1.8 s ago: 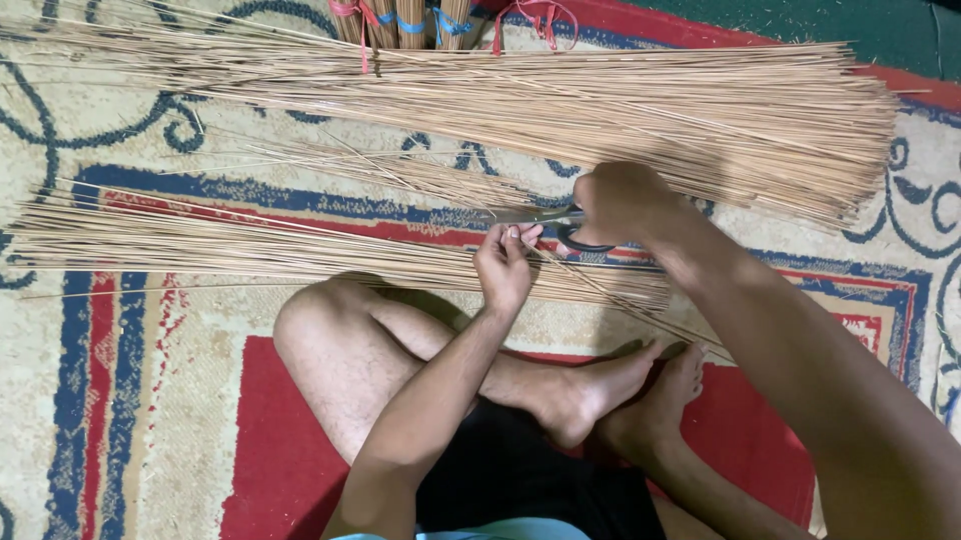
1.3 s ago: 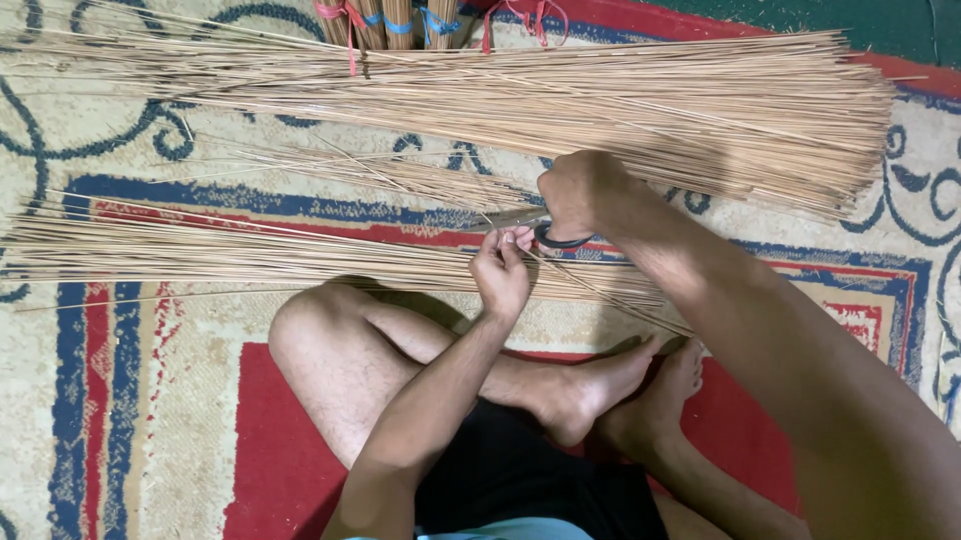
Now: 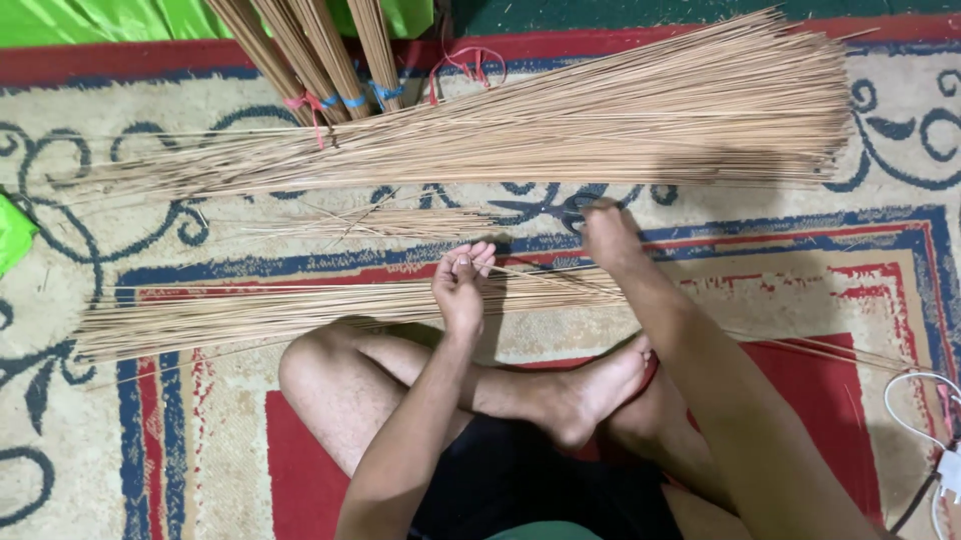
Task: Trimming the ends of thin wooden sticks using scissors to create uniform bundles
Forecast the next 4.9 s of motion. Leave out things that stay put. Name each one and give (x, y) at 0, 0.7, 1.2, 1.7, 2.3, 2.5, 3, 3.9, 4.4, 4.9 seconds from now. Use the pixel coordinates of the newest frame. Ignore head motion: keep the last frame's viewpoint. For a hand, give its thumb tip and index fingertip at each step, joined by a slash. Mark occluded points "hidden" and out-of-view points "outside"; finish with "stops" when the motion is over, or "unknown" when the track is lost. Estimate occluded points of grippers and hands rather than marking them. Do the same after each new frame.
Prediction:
a few thin wooden sticks: (616, 299) (679, 276) (651, 275) (597, 272) (521, 272) (495, 273) (397, 291) (356, 308) (326, 315) (305, 326)
left hand: (462, 257)/(468, 248) (405, 230)/(343, 239) (470, 273)/(478, 272) (522, 292)/(530, 278) (506, 291)/(502, 279) (515, 294)/(517, 281) (492, 300)/(484, 288) (540, 283)/(538, 284) (511, 269)/(511, 285) (494, 275)/(494, 287)
right hand: (584, 241)/(582, 234) (559, 258)/(553, 267) (583, 278)/(576, 284) (564, 284)/(556, 284) (579, 278)/(567, 273) (558, 282)/(547, 274) (584, 281)/(578, 283) (588, 260)/(591, 244) (579, 234)/(580, 211) (572, 253)/(579, 246)

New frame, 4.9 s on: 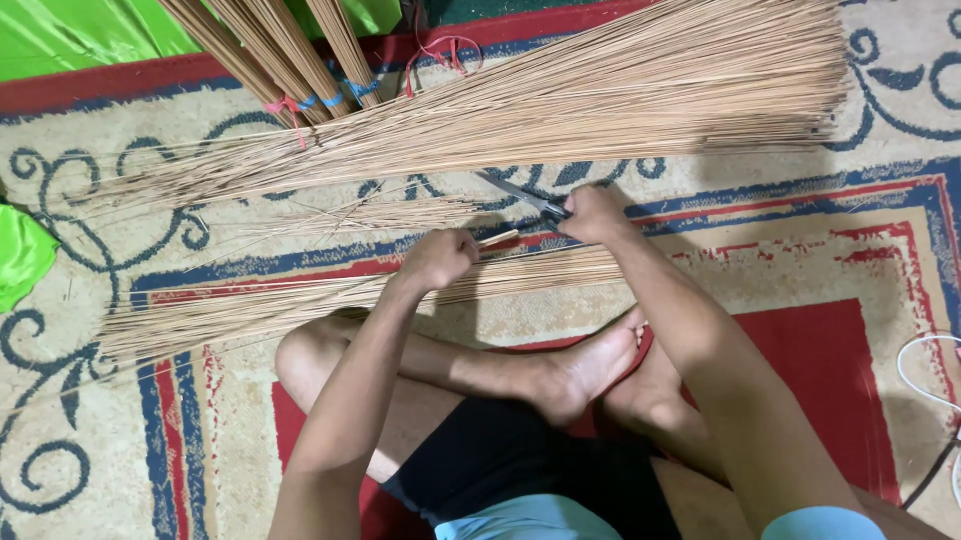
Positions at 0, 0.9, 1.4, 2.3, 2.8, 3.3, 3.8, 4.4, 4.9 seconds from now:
black-handled scissors: (541, 206) (533, 269) (532, 271) (535, 272) (523, 269) stops
a few thin wooden sticks: (293, 315) (281, 318) (283, 320) (286, 331) (298, 342) (298, 347) (298, 348) (298, 349) (308, 357)
right hand: (561, 232)/(568, 224) (530, 293)/(550, 301) (527, 290)/(549, 297) (518, 275)/(542, 300) (513, 279)/(529, 306) (511, 273)/(522, 304) (511, 271)/(523, 304) (510, 268)/(523, 302) (511, 260)/(519, 303)

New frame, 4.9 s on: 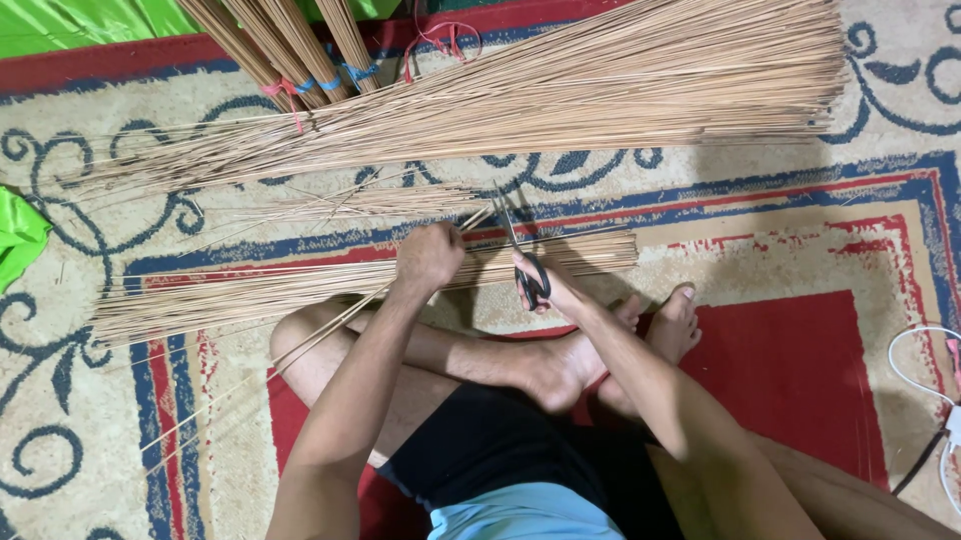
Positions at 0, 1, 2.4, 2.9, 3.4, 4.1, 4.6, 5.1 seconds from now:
a few thin wooden sticks: (303, 343) (303, 349) (271, 310) (272, 310) (272, 308) (279, 317) (292, 335) (301, 352)
left hand: (458, 241)/(459, 250) (463, 242)/(462, 251) (455, 250)/(453, 259) (455, 252)/(451, 262) (454, 255)/(451, 261) (457, 254)/(463, 267) (458, 247)/(460, 264) (465, 252)/(466, 269)
right hand: (507, 248)/(515, 291) (498, 254)/(509, 290) (506, 282)/(536, 289) (512, 286)/(540, 293) (517, 283)/(544, 289) (519, 274)/(534, 296) (512, 271)/(526, 294) (505, 269)/(518, 293)

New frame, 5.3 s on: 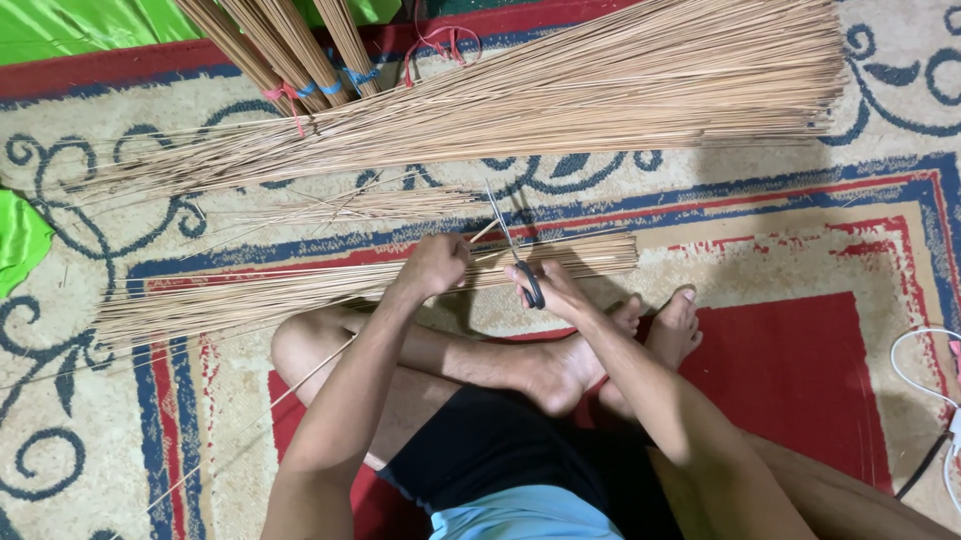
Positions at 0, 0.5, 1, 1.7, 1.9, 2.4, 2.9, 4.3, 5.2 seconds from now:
black-handled scissors: (517, 256) (515, 254) (518, 258) (515, 257) (518, 258) (578, 209) (595, 195) stops
a few thin wooden sticks: (308, 364) (307, 362) (303, 354) (302, 356) (298, 353) (289, 322) (316, 291) (352, 296) (373, 282)
left hand: (468, 256)/(470, 273) (467, 256)/(469, 271) (464, 256)/(465, 270) (463, 251)/(465, 263) (461, 251)/(463, 264) (464, 261)/(461, 260) (492, 249)/(489, 251) (551, 261)/(551, 263) (498, 259)/(492, 259)
right hand: (503, 269)/(514, 295) (504, 266)/(514, 291) (507, 269)/(520, 292) (505, 272)/(521, 294) (506, 269)/(526, 292) (597, 238)/(614, 218) (540, 254)/(533, 211) (594, 254)/(585, 246) (632, 243)/(630, 232)

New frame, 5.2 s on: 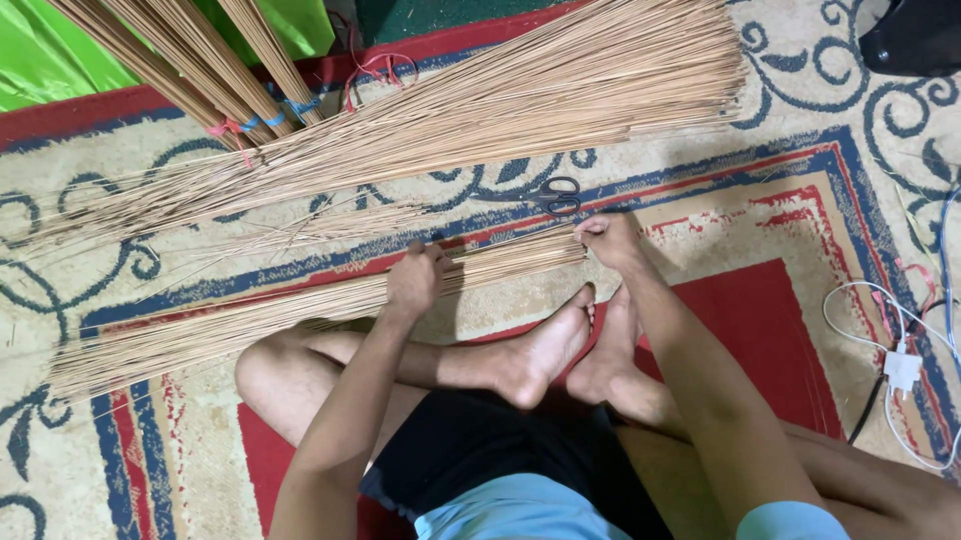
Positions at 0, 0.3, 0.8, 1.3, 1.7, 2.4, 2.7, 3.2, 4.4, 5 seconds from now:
left hand: (448, 263)/(444, 264) (448, 266)/(438, 261) (441, 268)/(432, 261) (434, 265)/(427, 258) (432, 269)/(425, 263) (417, 279)/(403, 262) (417, 280)/(403, 263) (416, 282)/(402, 264) (410, 306)/(402, 268) (407, 291)/(408, 274)
right hand: (575, 236)/(573, 225) (579, 237)/(575, 230) (584, 256)/(584, 231) (587, 267)/(601, 229) (588, 261)/(592, 241) (563, 240)/(575, 217) (564, 237)/(580, 218) (564, 235)/(575, 224) (554, 283)/(543, 235) (546, 273)/(541, 249)

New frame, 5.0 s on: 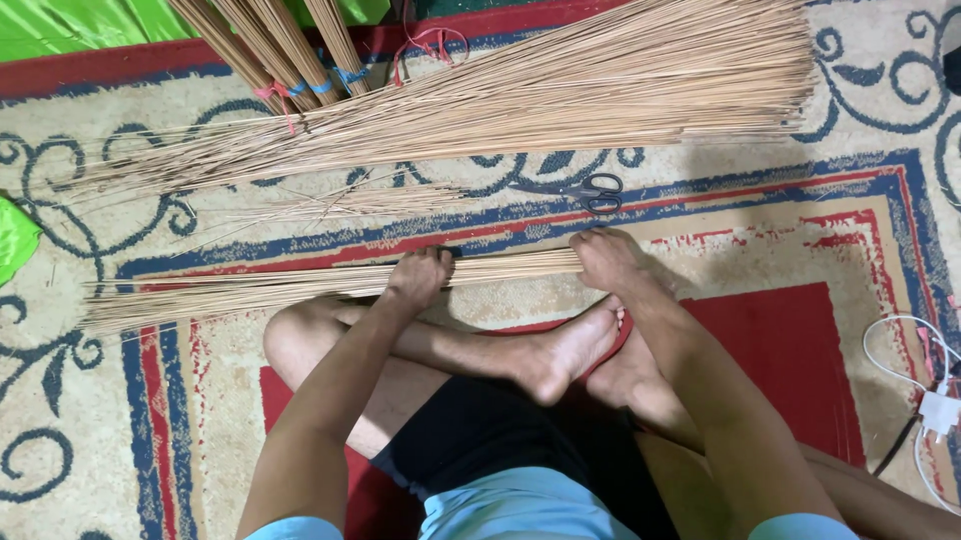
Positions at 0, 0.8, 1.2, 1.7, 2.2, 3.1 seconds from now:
slim bundle of thin wooden sticks: (342, 283) (282, 287) (291, 280) (290, 263) (280, 256) (297, 263)
left hand: (437, 277)/(440, 260) (517, 288)/(501, 266) (512, 293)/(504, 281) (455, 203)/(454, 196) (527, 233)/(530, 231) (526, 287)/(496, 282)
right hand: (578, 274)/(576, 249) (556, 263)/(564, 249) (567, 293)/(569, 285) (554, 249)/(557, 235) stops

